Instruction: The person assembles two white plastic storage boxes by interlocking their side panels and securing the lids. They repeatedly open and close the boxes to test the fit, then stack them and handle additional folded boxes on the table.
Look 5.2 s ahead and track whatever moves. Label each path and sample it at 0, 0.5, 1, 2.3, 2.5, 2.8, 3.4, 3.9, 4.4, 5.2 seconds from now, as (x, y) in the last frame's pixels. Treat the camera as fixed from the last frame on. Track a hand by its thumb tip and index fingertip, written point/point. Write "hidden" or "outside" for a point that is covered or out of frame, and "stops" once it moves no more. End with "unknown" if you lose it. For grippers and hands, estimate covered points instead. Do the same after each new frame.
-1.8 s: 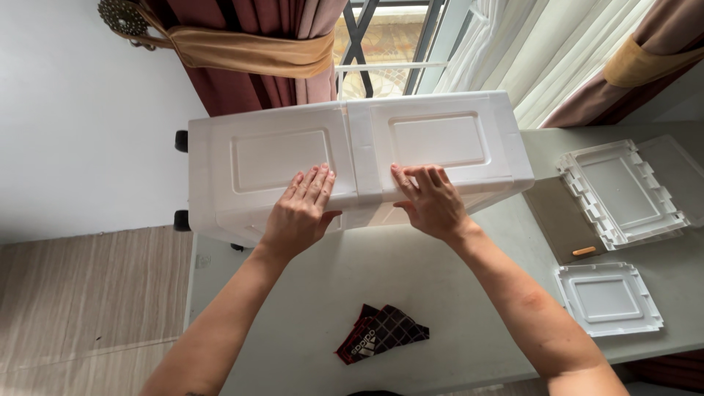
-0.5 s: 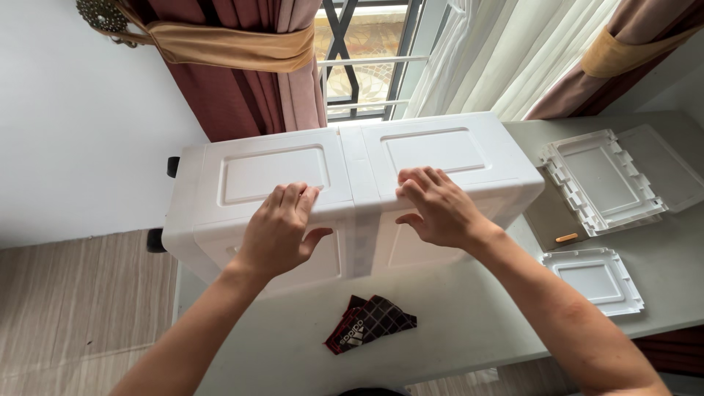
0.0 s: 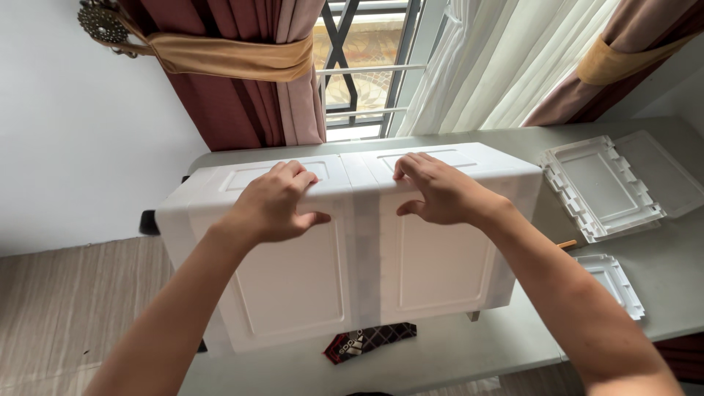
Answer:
white plastic two-tier storage box with wheels: (354, 236) (356, 229) (353, 222) (360, 217) (360, 217) (360, 217) (354, 216) (359, 204) (345, 203) (346, 192)
left hand: (325, 223)/(312, 183) (330, 189)/(318, 162) (332, 168)/(317, 154) (362, 285)/(370, 272) (376, 302)/(381, 287) (383, 313)/(387, 299) (389, 307)/(389, 292) (405, 309)/(388, 309) (392, 303)/(369, 286) (395, 290)/(387, 282)
right hand: (401, 215)/(402, 181) (393, 186)/(394, 158) (384, 168)/(385, 148) (404, 293)/(394, 289) (403, 294)/(392, 290) (415, 272)/(403, 267) (403, 247)/(395, 247) (435, 209)/(426, 212) (430, 206)/(432, 198) (432, 198)/(438, 191)

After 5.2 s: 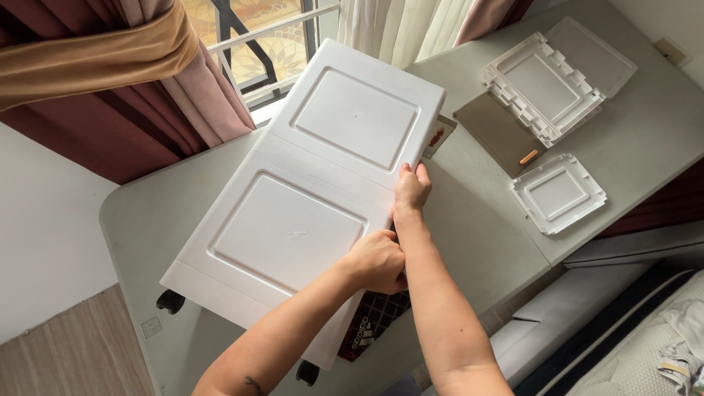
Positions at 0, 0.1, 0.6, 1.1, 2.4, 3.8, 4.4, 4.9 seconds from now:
white plastic two-tier storage box with wheels: (317, 192) (316, 191) (315, 191) (318, 191) (308, 196) (302, 207) (305, 212) (314, 208)
left hand: (402, 277)/(391, 271) (402, 277)/(393, 271) (398, 275)/(379, 272) (397, 277)/(380, 278) (392, 279)/(380, 279) (391, 284)/(384, 284) (393, 286)/(377, 287) (424, 276)/(396, 247)
right hand: (406, 163)/(409, 153) (407, 163)/(410, 152) (405, 162)/(399, 166) (397, 192)/(385, 189) (387, 191)/(399, 181) (386, 185)/(385, 190) (382, 186)/(385, 190) (387, 196)/(377, 194)

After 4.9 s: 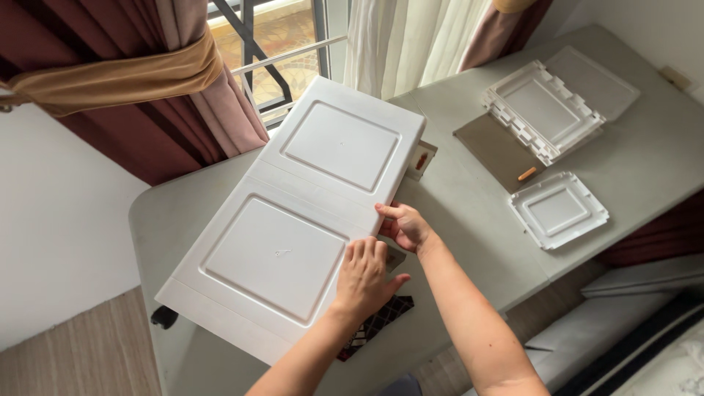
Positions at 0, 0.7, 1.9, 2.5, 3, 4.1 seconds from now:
white plastic two-tier storage box with wheels: (305, 209) (314, 220) (333, 265) (335, 263) (338, 265) (342, 272)
left hand: (407, 279)/(382, 251) (347, 269)/(359, 225) (263, 228)/(310, 198) (297, 229)/(309, 201) (307, 223)/(302, 210) (310, 224)/(297, 222)
right hand: (378, 204)/(370, 202) (376, 208)/(369, 207) (356, 192)/(348, 205) (329, 210)/(319, 194) (324, 211)/(323, 199) (329, 219)/(343, 205)

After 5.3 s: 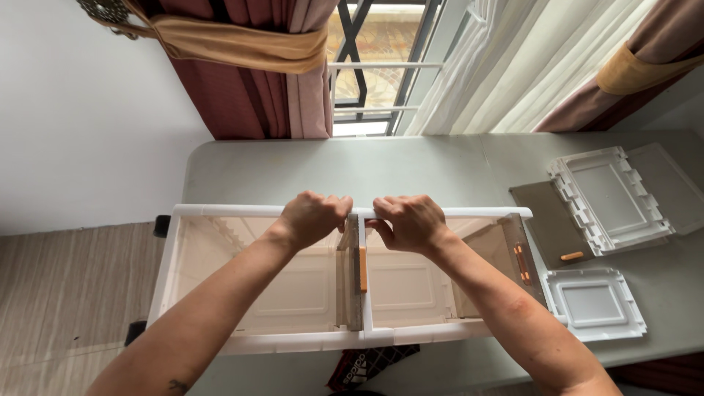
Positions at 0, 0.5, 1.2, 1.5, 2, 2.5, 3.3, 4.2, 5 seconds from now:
white plastic two-tier storage box with wheels: (352, 277) (351, 274) (346, 269) (343, 270) (340, 252) (343, 253) (345, 264) stops
left hand: (346, 216)/(333, 212) (342, 214)/(328, 209) (341, 213)/(327, 206) (340, 210)/(326, 204) (331, 182)/(344, 166) (392, 216)/(395, 177) (372, 212)/(368, 195) (376, 214)/(369, 192) (380, 214)/(371, 181)
right hand: (369, 219)/(386, 214) (376, 220)/(378, 208) (369, 217)/(385, 212) (368, 216)/(386, 210) (374, 204)/(391, 199) (390, 215)/(376, 199) (390, 208)/(384, 206) (393, 206)/(391, 205) (393, 210)/(395, 211)

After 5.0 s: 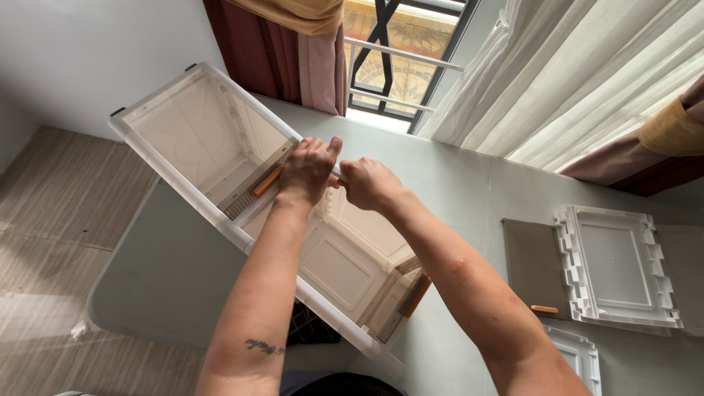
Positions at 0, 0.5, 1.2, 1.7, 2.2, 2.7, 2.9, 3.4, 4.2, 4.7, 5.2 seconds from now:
white plastic two-tier storage box with wheels: (277, 211) (281, 210) (275, 207) (273, 211) (281, 201) (267, 194) (267, 194) (267, 179) (269, 176) (275, 173) (291, 176)
left hand: (337, 184)/(333, 147) (339, 184)/(337, 141) (346, 190)/(327, 142) (347, 190)/(336, 147) (328, 177)/(333, 164) (256, 174)/(252, 162) (268, 192)/(264, 182) (282, 218)/(294, 201) (267, 261)/(288, 201) (290, 201)/(301, 192) (275, 174)/(252, 151)
right hand: (346, 182)/(349, 184) (355, 185)/(355, 181) (360, 189)/(359, 183) (355, 188)/(354, 183) (351, 169)/(359, 166) (296, 208)/(317, 191) (275, 233)/(289, 231) (283, 231)/(287, 229) (274, 240)/(286, 230) (289, 227)/(297, 223) (284, 223)/(301, 215)

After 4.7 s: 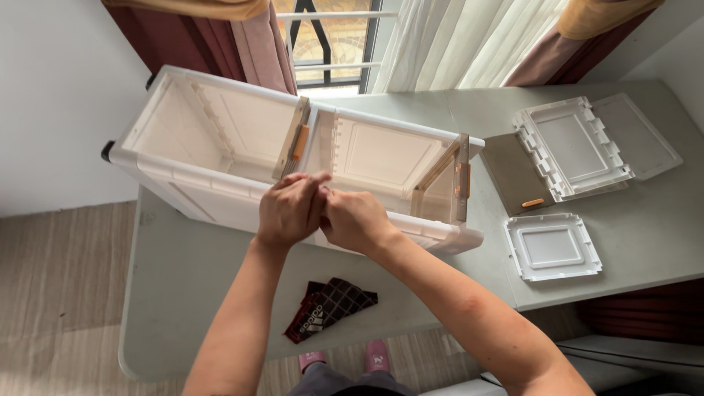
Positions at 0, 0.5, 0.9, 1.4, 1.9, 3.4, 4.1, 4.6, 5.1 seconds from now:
white plastic two-tier storage box with wheels: (299, 167) (311, 166) (317, 175) (317, 179) (314, 178) (313, 167) (316, 165) (321, 173) (325, 172)
left hand: (322, 187)/(326, 177) (301, 168)/(273, 152) (288, 131)/(283, 133) (151, 42)/(171, 56) (166, 109)/(123, 103) (328, 174)/(323, 187) (335, 180)/(331, 188) (344, 195)/(347, 186) (278, 203)/(260, 188)
right hand: (324, 214)/(328, 208) (317, 213)/(329, 200) (319, 215)/(329, 198) (321, 217)/(329, 201) (320, 217)/(331, 202) (326, 213)/(338, 214) (329, 215)/(336, 204) (341, 216)/(352, 197) (348, 216)/(352, 191)

